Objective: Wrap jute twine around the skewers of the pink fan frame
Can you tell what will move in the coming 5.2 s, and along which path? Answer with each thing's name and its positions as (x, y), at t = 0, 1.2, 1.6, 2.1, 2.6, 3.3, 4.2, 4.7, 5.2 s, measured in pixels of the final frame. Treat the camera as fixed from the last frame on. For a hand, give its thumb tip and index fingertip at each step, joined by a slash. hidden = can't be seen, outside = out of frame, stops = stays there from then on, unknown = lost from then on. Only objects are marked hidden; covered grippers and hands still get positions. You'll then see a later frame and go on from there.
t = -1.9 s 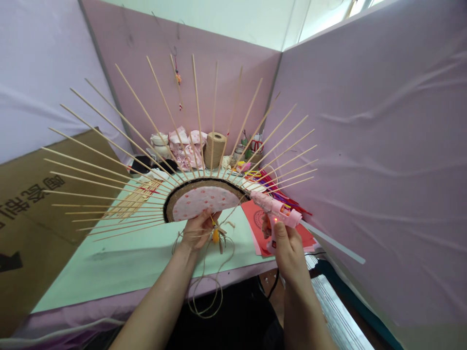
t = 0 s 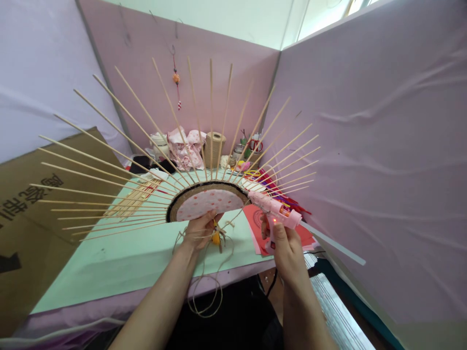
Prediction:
pink semicircular fan frame with skewers: (207, 201) (194, 194) (199, 194) (196, 197) stops
pink hot glue gun: (278, 211) hidden (248, 207) stops
left hand: (231, 208)/(225, 205) (219, 199)/(216, 197) (222, 200)/(215, 198) (218, 199)/(212, 197) (219, 199)/(212, 198) (220, 199)/(213, 197) (223, 200)/(215, 201) (223, 200)/(215, 200) unknown
right hand: (292, 217)/(277, 222) (245, 192)/(240, 184) (242, 165)/(241, 168) (239, 162)/(236, 161) (252, 181)/(243, 177) (253, 181)/(245, 176) (248, 182)/(240, 178) stops

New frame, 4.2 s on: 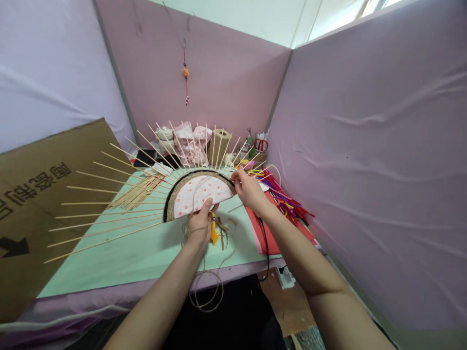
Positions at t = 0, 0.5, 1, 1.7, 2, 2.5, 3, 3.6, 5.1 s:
right hand: (253, 180)/(246, 176) (253, 178)/(246, 175) (252, 178)/(245, 175) (250, 176)/(244, 173) (252, 174)/(247, 169) (249, 174)/(246, 173) (257, 170)/(254, 167) (248, 178)/(241, 175) (254, 163)/(249, 160)

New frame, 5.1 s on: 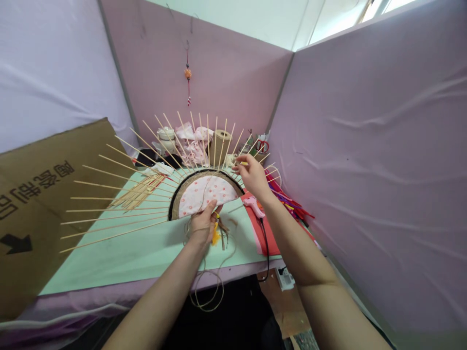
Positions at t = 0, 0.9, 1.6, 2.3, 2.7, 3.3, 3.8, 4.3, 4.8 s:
pink semicircular fan frame with skewers: (205, 193) (204, 193) (200, 191) (198, 191) (199, 191) (212, 193) (214, 197) stops
pink hot glue gun: (252, 202) (252, 202) (252, 202) (251, 201) (262, 201) (283, 202) stops
left hand: (233, 198)/(226, 201) (234, 198)/(226, 197) (226, 196)/(220, 198) (223, 195)/(217, 197) (223, 195)/(217, 197) (234, 200)/(227, 201) (237, 204)/(231, 197) stops
right hand: (255, 164)/(250, 160) (252, 173)/(245, 164) (320, 177)/(317, 164) (263, 202)/(270, 199) (276, 199)/(281, 204) (296, 208)/(280, 211) (294, 215)/(279, 218) (296, 214)/(281, 220) (297, 215)/(282, 222)

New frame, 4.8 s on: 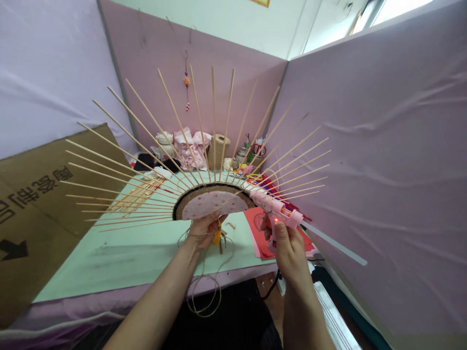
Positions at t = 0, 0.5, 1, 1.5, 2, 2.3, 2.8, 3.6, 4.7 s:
pink semicircular fan frame with skewers: (213, 202) (213, 203) (214, 204) (214, 205) (214, 205) (214, 205) (214, 205) (214, 206) (199, 196)
left hand: (235, 209)/(229, 202) (236, 210)/(229, 197) (237, 210)/(230, 196) (238, 211)/(232, 199) (240, 211)/(233, 200) (240, 212)/(233, 198) (241, 213)/(234, 205) (243, 213)/(235, 204) (224, 200)/(219, 199)
right hand: (293, 218)/(278, 225) (294, 218)/(279, 225) (294, 219)/(280, 225) (294, 219)/(279, 226) (293, 219)/(279, 228) (292, 220)/(278, 228) (292, 220)/(279, 227) (288, 224)/(274, 228) (244, 184)/(237, 177)

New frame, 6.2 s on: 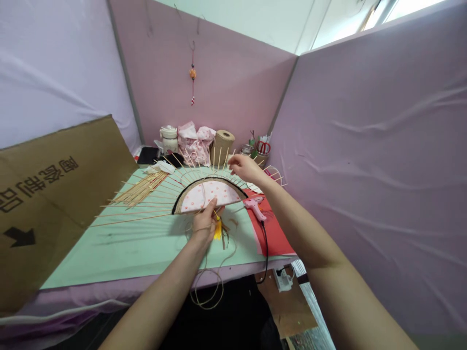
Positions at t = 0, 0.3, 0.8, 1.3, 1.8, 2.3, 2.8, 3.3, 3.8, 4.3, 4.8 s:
right hand: (248, 163)/(243, 161) (250, 174)/(243, 174) (248, 173)/(242, 173) (248, 172)/(241, 171) (246, 170)/(239, 171) (245, 171)/(238, 169) (244, 173)/(236, 172) (244, 173)/(237, 177) (242, 174)/(235, 178) (241, 161)/(234, 155) (268, 165)/(261, 159)

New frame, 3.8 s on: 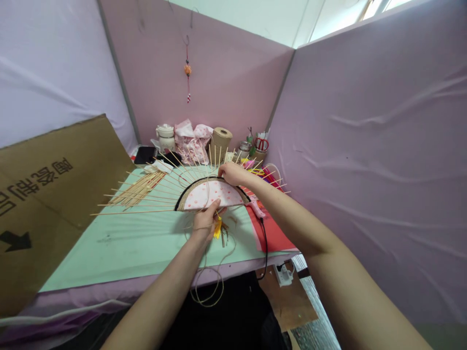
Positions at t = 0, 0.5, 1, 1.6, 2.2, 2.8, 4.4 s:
pink semicircular fan frame with skewers: (211, 193) (216, 194) (200, 193) (197, 193) (200, 193) (203, 194) (210, 194)
left hand: (236, 197)/(230, 194) (238, 198)/(233, 196) (227, 195)/(220, 193) (225, 194)/(217, 191) (228, 194)/(221, 190) (232, 194)/(224, 190) (236, 199)/(228, 194)
right hand: (240, 172)/(233, 176) (239, 158)/(231, 153) (266, 162)/(259, 156) (251, 174)/(244, 165) (246, 175)/(235, 166) (244, 173)/(233, 165) (254, 161)/(245, 155)

